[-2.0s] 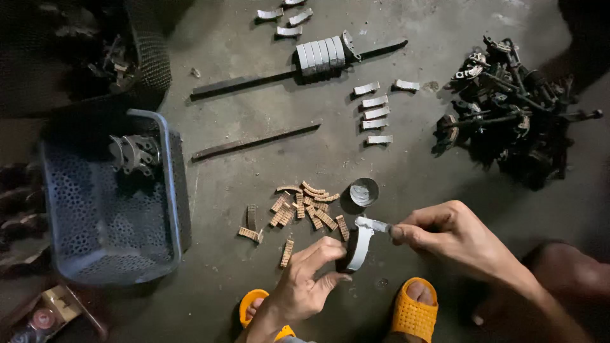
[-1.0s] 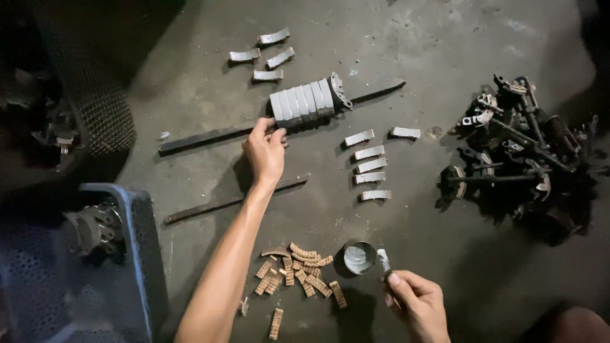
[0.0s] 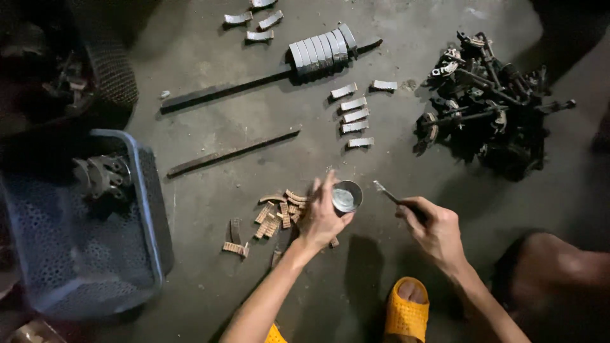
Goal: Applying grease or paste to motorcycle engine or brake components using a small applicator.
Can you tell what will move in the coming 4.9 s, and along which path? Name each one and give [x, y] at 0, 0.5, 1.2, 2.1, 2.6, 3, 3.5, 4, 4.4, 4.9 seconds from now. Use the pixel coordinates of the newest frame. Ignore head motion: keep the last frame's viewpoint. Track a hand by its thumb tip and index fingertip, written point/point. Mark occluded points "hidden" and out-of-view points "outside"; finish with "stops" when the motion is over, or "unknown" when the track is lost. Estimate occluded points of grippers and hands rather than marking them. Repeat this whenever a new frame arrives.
flat metal applicator: [390, 195] [359, 230] [332, 258] [376, 230] [379, 229] [372, 230] [379, 227] [360, 246] [341, 236] [346, 239]
small metal cup of paste: [346, 197] [303, 231] [321, 244] [354, 216] stops
small curved ribbed pad: [272, 198] [272, 198] [272, 198] [272, 198] [262, 206] [253, 213] [256, 234] [320, 243] [314, 249] [322, 251]
left hand: [354, 212]/[330, 172] [278, 214]/[312, 206] [295, 228]/[321, 217] [356, 234]/[349, 198] [273, 199]/[279, 197] [258, 215]/[257, 201] [261, 241]/[253, 228] [319, 271]/[299, 269] [315, 273]/[293, 274] [325, 274]/[305, 276]
right hand: [404, 209]/[402, 201] [389, 254]/[384, 235] [346, 268]/[347, 274] [390, 246]/[393, 237] [385, 243]/[390, 233] [382, 242]/[390, 233] [392, 240]/[395, 226] [377, 260]/[368, 269] [363, 253]/[357, 250] [359, 257]/[358, 248]

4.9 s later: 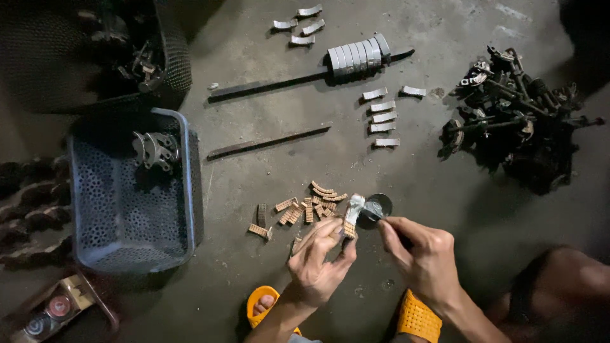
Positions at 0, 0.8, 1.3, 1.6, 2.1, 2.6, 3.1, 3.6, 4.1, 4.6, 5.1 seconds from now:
flat metal applicator: [372, 212] [353, 200] [378, 191] [363, 220] [375, 218] [410, 202] [378, 239] [369, 243] [385, 218] [376, 206] [362, 215]
small curved ribbed pad: [353, 215] [355, 239] [350, 218] [358, 214] [366, 222] [345, 214] [327, 115] [353, 7] [343, 32] stops
small curved ribbed pad: [285, 204] [285, 204] [285, 204] [285, 204] [285, 204] [285, 204] [285, 204] [285, 204] [285, 204] [292, 194] [341, 199]
left hand: [353, 238]/[337, 235] [348, 221]/[361, 203] [344, 236]/[329, 229] [351, 232]/[336, 230] [359, 238]/[343, 238] [328, 235]/[320, 223] [308, 135]/[304, 129] [337, 20]/[335, 14] [293, 195]/[287, 183] [290, 208]/[284, 199] [340, 222]/[325, 213]
right hand: [384, 229]/[383, 222] [370, 220]/[365, 210] [392, 207]/[381, 211] [380, 231]/[373, 236] [389, 230]/[387, 222] [424, 220]/[420, 214] [389, 252]/[388, 251] [382, 250]/[381, 249] [395, 229]/[390, 228] [389, 220]/[383, 219] [381, 226]/[376, 240]

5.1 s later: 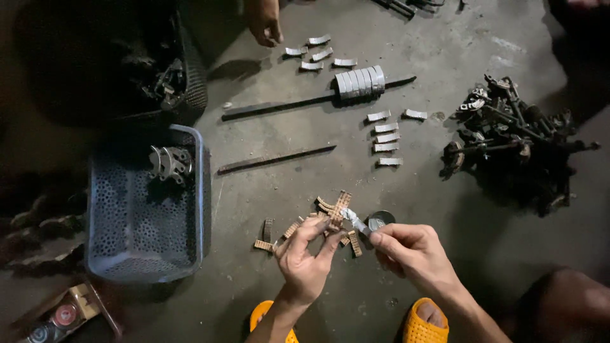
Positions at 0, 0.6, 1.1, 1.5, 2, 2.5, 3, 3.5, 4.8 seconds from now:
flat metal applicator: [359, 225] [362, 224] [396, 195] [358, 216] [348, 206] [373, 188] [368, 207] [368, 205] [393, 222]
small curved ribbed pad: [339, 209] [349, 213] [349, 217] [337, 214] [353, 249] [347, 214] [339, 209] [350, 209] hidden
left hand: [338, 230]/[325, 221] [349, 237]/[337, 235] [342, 234]/[331, 221] [329, 226]/[324, 214] [348, 226]/[358, 211] [341, 234]/[334, 221] [338, 229]/[325, 223] [349, 232]/[336, 225] [289, 152]/[292, 147]
right hand: [376, 236]/[372, 249] [379, 238]/[378, 229] [409, 211]/[408, 206] [379, 233]/[374, 221] [363, 228]/[359, 219] [386, 205]/[376, 207] [384, 221]/[381, 220] [382, 216]/[382, 211] [403, 229]/[398, 231]

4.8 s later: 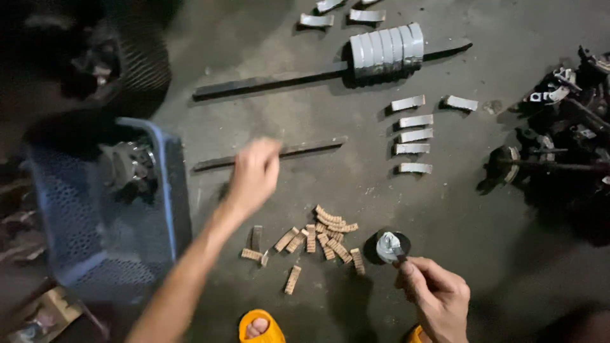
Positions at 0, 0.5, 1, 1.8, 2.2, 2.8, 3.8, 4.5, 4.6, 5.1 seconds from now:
flat metal applicator: [396, 253] [365, 253] [346, 287] [354, 280] [397, 256] [357, 245] [344, 290] [388, 248] [372, 262] [374, 278]
small curved ribbed pad: [285, 239] [269, 240] [321, 286] [328, 314] [331, 315] [338, 314] [319, 318] [280, 186] [284, 123] outside
left hand: [274, 155]/[278, 148] [269, 251]/[260, 241] [316, 309]/[299, 296] [331, 322]/[311, 325] [308, 295]/[308, 271] [329, 311]/[324, 291] [325, 307]/[304, 309] [273, 195]/[263, 191] [274, 131]/[263, 129] outside
right hand: [407, 266]/[401, 266] [381, 274]/[375, 270] [366, 305]/[359, 316] [372, 301]/[371, 290] [409, 285]/[401, 274] [367, 279]/[362, 264] [357, 314]/[356, 303] [399, 267]/[396, 264] [388, 281]/[387, 276] [389, 298]/[388, 296]

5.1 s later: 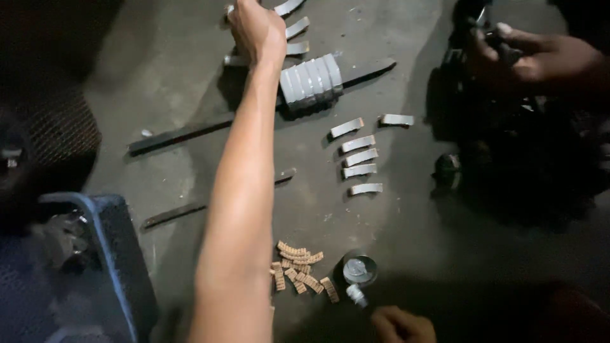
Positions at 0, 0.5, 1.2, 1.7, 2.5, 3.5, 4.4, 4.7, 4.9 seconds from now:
flat metal applicator: [360, 299] [353, 272] [314, 292] [325, 295] [368, 274] [308, 313] [354, 263] [353, 277] [342, 294]
small curved ribbed pad: [289, 6] [297, 11] [309, 19] stops
small curved ribbed pad: [228, 285] [228, 285] [258, 311] [272, 337] outside outside outside [298, 258] [377, 157]
left hand: [267, 6]/[263, 3] [227, 274]/[216, 269] [255, 327]/[238, 313] outside [275, 341]/[270, 310] outside outside [284, 239]/[280, 227] [346, 148]/[346, 138]
right hand: [378, 318]/[376, 316] [367, 293]/[363, 292] [333, 316]/[326, 310] [343, 321]/[342, 316] [380, 306]/[375, 291] [332, 329]/[325, 331] [370, 289]/[367, 281] [369, 300]/[370, 291] [362, 312]/[362, 304]

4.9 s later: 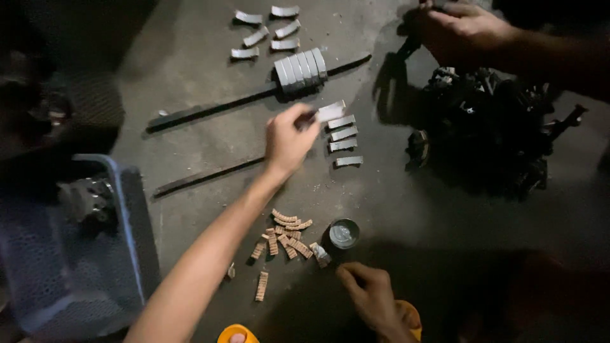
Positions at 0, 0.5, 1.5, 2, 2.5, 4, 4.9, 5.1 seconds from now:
flat metal applicator: [324, 258] [344, 258] [342, 259] [342, 259] [344, 256] [331, 239] [295, 203] [296, 204]
small curved ribbed pad: [330, 111] [287, 119] [300, 120] stops
group of five coated pads: [343, 134] [343, 134] [350, 138] [376, 111] [389, 97] stops
pile of tan ribbed pads: [286, 234] [286, 234] [286, 234] [286, 234] [286, 234] [286, 234] [281, 213] [274, 219]
left hand: [316, 121]/[315, 113] [274, 132]/[271, 122] [363, 169]/[350, 103] [378, 129]/[378, 76] [282, 113]/[284, 97] [293, 284]/[243, 253] [258, 223]/[269, 205] [257, 233]/[268, 222]
right hand: [342, 271]/[343, 267] [356, 271]/[355, 271] [355, 272]/[354, 270] [357, 272]/[356, 270] [359, 268]/[358, 270] [343, 253]/[340, 252] [306, 211]/[311, 202] [307, 216]/[311, 205]

